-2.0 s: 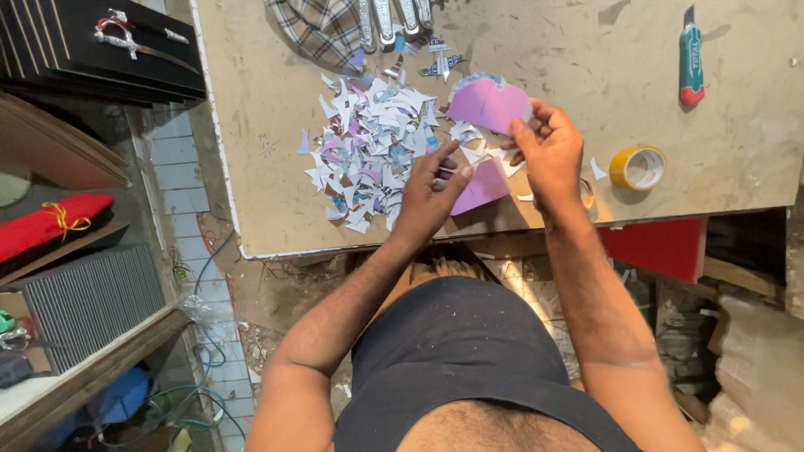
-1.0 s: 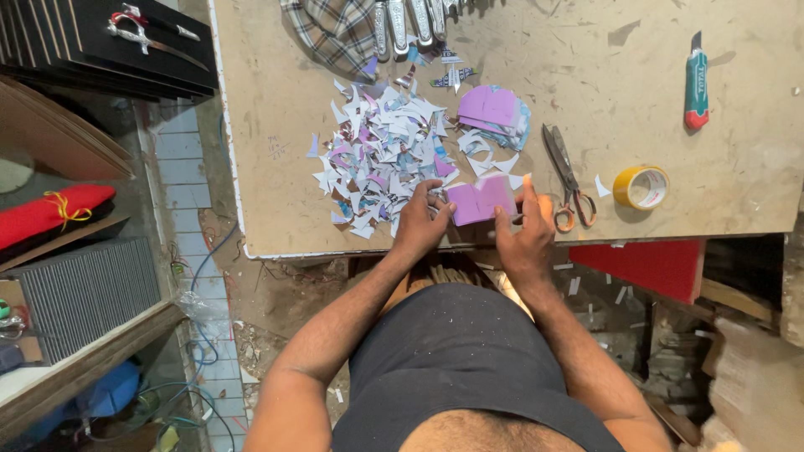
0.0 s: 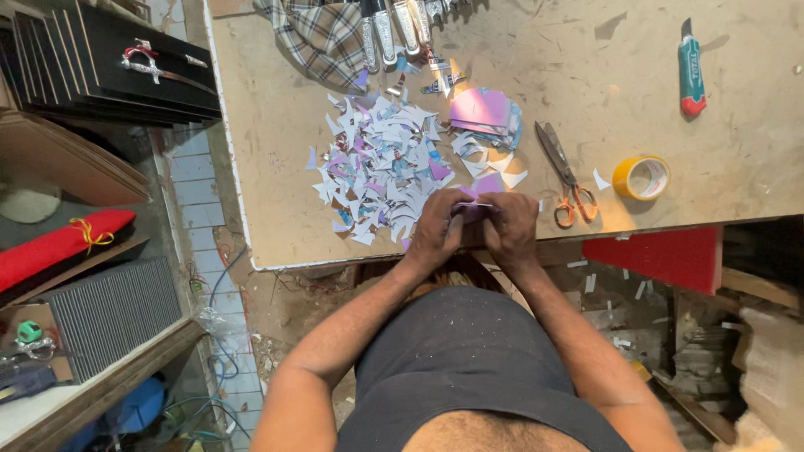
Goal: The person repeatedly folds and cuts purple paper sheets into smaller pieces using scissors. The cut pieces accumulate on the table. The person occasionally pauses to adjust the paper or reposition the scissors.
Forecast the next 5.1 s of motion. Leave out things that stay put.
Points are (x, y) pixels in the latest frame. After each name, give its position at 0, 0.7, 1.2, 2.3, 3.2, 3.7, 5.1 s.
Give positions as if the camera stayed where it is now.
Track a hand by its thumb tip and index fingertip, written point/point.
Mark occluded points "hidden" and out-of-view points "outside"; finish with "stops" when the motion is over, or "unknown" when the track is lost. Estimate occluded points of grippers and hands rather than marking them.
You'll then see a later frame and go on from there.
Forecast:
orange-handled scissors: (565, 176) (565, 176) (577, 191) (413, 246) (423, 264) (434, 240) (429, 265)
notched purple paper sheets: (474, 206) (465, 177) (403, 195) (425, 232) (404, 271) (409, 239) (411, 214)
left hand: (457, 216)/(465, 198) (456, 166)/(467, 168) (394, 178)/(407, 181) (401, 215)/(414, 208) (396, 254)/(416, 263) (384, 225)/(406, 224) (409, 224)/(424, 216)
right hand: (488, 219)/(484, 199) (491, 205)/(498, 180) (564, 224)/(573, 220) (421, 297)/(426, 265) (447, 305)/(450, 291) (439, 287)/(438, 265) (432, 301)/(434, 269)

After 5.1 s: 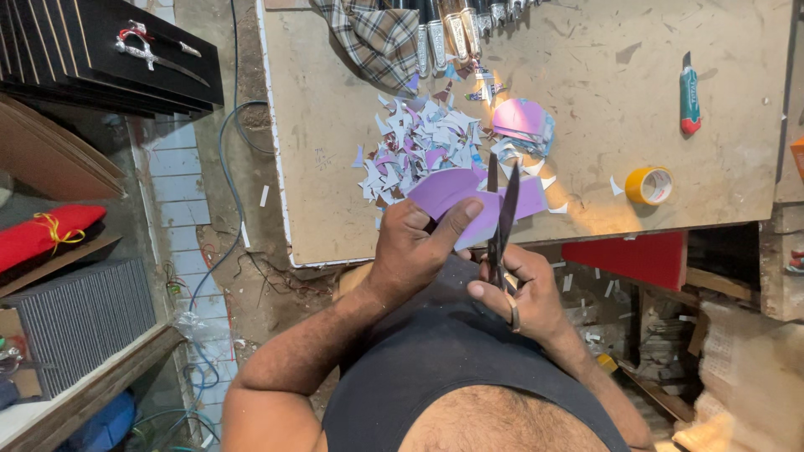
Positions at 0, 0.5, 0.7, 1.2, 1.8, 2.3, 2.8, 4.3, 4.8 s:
orange-handled scissors: (498, 247) (496, 250) (495, 245) (595, 183) stops
notched purple paper sheets: (457, 205) (456, 215) (456, 215) (432, 187) (520, 143) (533, 117) stops
notched purple paper sheets: (526, 198) (526, 198) (526, 198) (526, 198) (526, 198) (511, 201) (514, 201) (506, 197) (484, 162)
left hand: (475, 209)/(483, 204) (468, 222)/(464, 233) (468, 223)/(467, 236) (442, 191)/(443, 198) (508, 179)/(502, 163) (490, 208)/(471, 210) (488, 208)/(471, 211) (486, 194)/(494, 152) (461, 144)/(468, 148)
right hand: (476, 290)/(473, 260) (484, 296)/(496, 287) (482, 288)/(485, 281) (571, 199)/(596, 209) (543, 155)/(549, 139) (525, 201)/(539, 193) (527, 209)/(546, 195) (494, 213)/(502, 192) (542, 182)/(553, 168)

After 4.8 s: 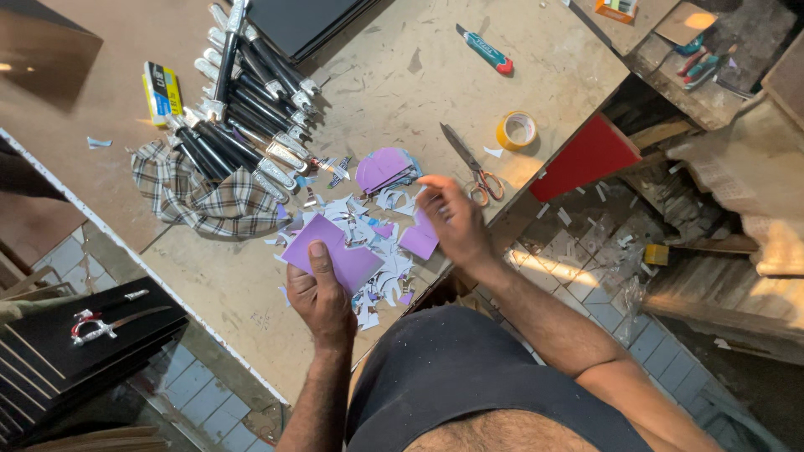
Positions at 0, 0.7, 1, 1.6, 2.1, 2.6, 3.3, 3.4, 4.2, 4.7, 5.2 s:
orange-handled scissors: (474, 166) (468, 173) (428, 275) (427, 285) (442, 280) (425, 269) (439, 254) (434, 269) (438, 278) (443, 276) (452, 188)
notched purple paper sheets: (332, 256) (358, 289) (372, 286) (378, 300) (395, 313) (393, 312) (377, 287) (357, 287) (377, 278) (391, 283) (366, 255)
left hand: (314, 249)/(329, 242) (340, 273)/(357, 259) (353, 275)/(363, 262) (362, 280)/(371, 280) (386, 292)/(406, 286) (378, 291)/(401, 294) (383, 295)/(393, 284) (364, 289)/(377, 279) (373, 287)/(381, 271) (394, 294)/(403, 299) (368, 259)/(382, 258)
right hand: (424, 204)/(425, 185) (479, 212)/(473, 205) (435, 345)/(419, 298) (429, 327)/(425, 318) (450, 322)/(457, 314) (435, 311)/(438, 309) (432, 305)/(432, 290) (434, 331)/(423, 298) (441, 328)/(422, 305) (456, 321)/(450, 308) (451, 226)/(470, 224)

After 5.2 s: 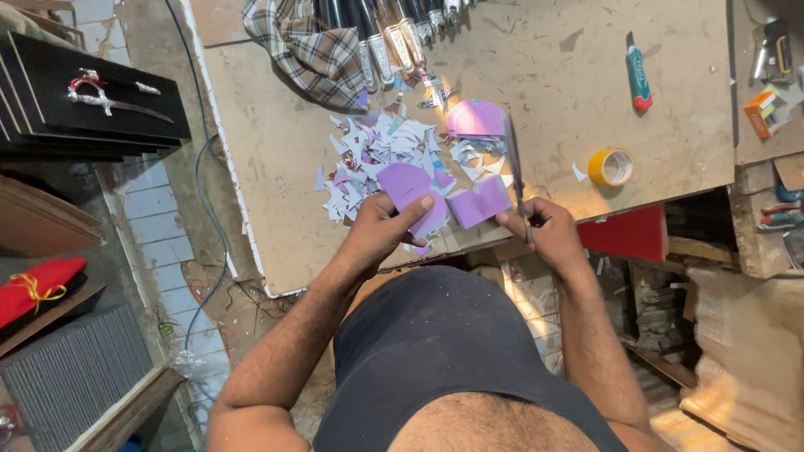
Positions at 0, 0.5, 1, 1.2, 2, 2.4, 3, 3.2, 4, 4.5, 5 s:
orange-handled scissors: (518, 186) (535, 174) stops
notched purple paper sheets: (413, 198) (447, 190) (463, 121) stops
notched purple paper sheets: (480, 202) (480, 202) (488, 203) (493, 191) (495, 219) (468, 243) (462, 247) (461, 247) (468, 243) (512, 307) (548, 328)
left hand: (426, 203)/(432, 210) (447, 189)/(457, 202) (440, 213)/(422, 201) (443, 214)/(422, 200) (443, 211)/(423, 194) (445, 214)/(428, 196) (446, 214)/(429, 196) (445, 215)/(429, 197) (447, 218)/(430, 194) (450, 237)/(454, 200) (459, 248)/(476, 222)
right hand: (502, 219)/(517, 227) (495, 188)/(495, 178) (484, 181)/(493, 165) (482, 207)/(488, 185) (484, 219)/(489, 188) (479, 226)/(489, 195) (478, 223)/(484, 200) (479, 226)/(481, 200) (495, 200)/(488, 194) (509, 237)/(491, 228) (513, 248)/(495, 245)

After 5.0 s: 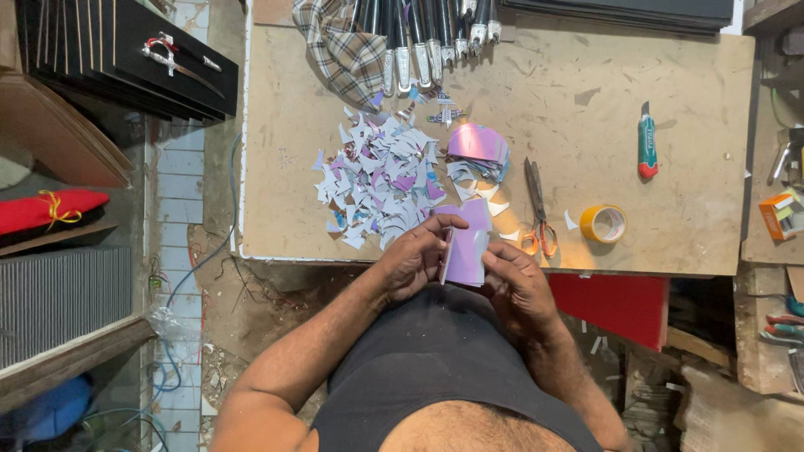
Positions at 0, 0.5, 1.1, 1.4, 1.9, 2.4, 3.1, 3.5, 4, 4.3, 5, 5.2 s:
orange-handled scissors: (538, 210) (538, 210) (538, 210) (538, 210) (538, 210) (538, 210) (538, 210) (538, 210) (538, 210) (538, 212) (546, 249) (505, 264)
notched purple paper sheets: (465, 255) (445, 223) (469, 227) (474, 227) (440, 210) (467, 217) (470, 213) (468, 214) (487, 187) (444, 197) (464, 228) (475, 236)
stack of purple paper blanks: (472, 216) (507, 228) (508, 226) (518, 223) (491, 214) (470, 207) stops
left hand: (442, 246)/(463, 226) (418, 215)/(427, 195) (450, 226)/(446, 203) (452, 224)/(449, 201) (415, 208)/(405, 185) (451, 232)/(454, 192) (452, 218)/(467, 202) (458, 218)/(469, 203) (485, 182)/(491, 177) (441, 187)/(448, 189) (460, 212)/(475, 208) (469, 220)/(479, 222)
right hand: (490, 254)/(475, 249) (531, 229)/(522, 229) (513, 230)/(508, 227) (528, 230)/(520, 226) (499, 214)/(517, 204) (476, 244)/(484, 222) (482, 228)/(482, 203) (475, 222)/(477, 208) (486, 212)/(496, 196) (532, 227)/(546, 217) (513, 289)/(518, 288) (488, 317)/(483, 288)

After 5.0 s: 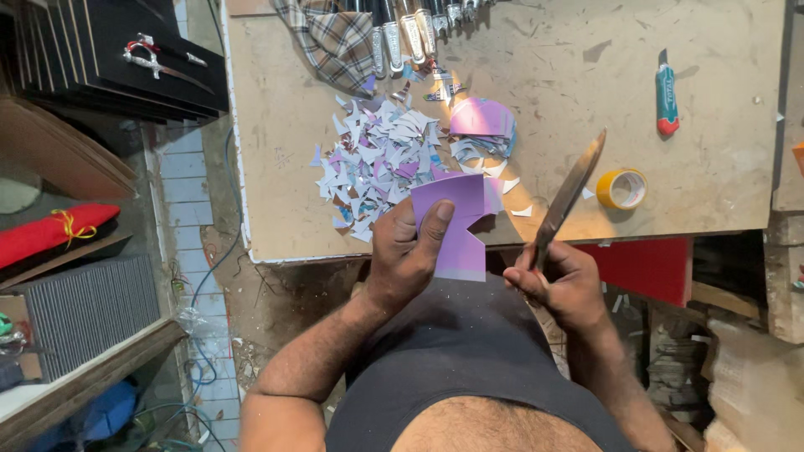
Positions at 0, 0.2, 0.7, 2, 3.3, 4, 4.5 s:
orange-handled scissors: (550, 226) (503, 250) (470, 258) (452, 231) (450, 258) (450, 257) (455, 221)
notched purple paper sheets: (454, 226) (463, 237) (438, 249) (402, 251) (383, 231) (385, 241) (405, 204)
left hand: (447, 210)/(464, 202) (456, 221)/(468, 219) (434, 231)/(438, 221) (395, 231)/(413, 240) (405, 236)/(414, 231) (400, 248)/(410, 254) (414, 215)/(426, 217)
right hand: (515, 275)/(521, 271) (486, 315)/(481, 281) (451, 306)/(448, 295) (444, 276)/(439, 271) (430, 296)/(434, 274) (451, 297)/(462, 295) (463, 258)/(474, 249)

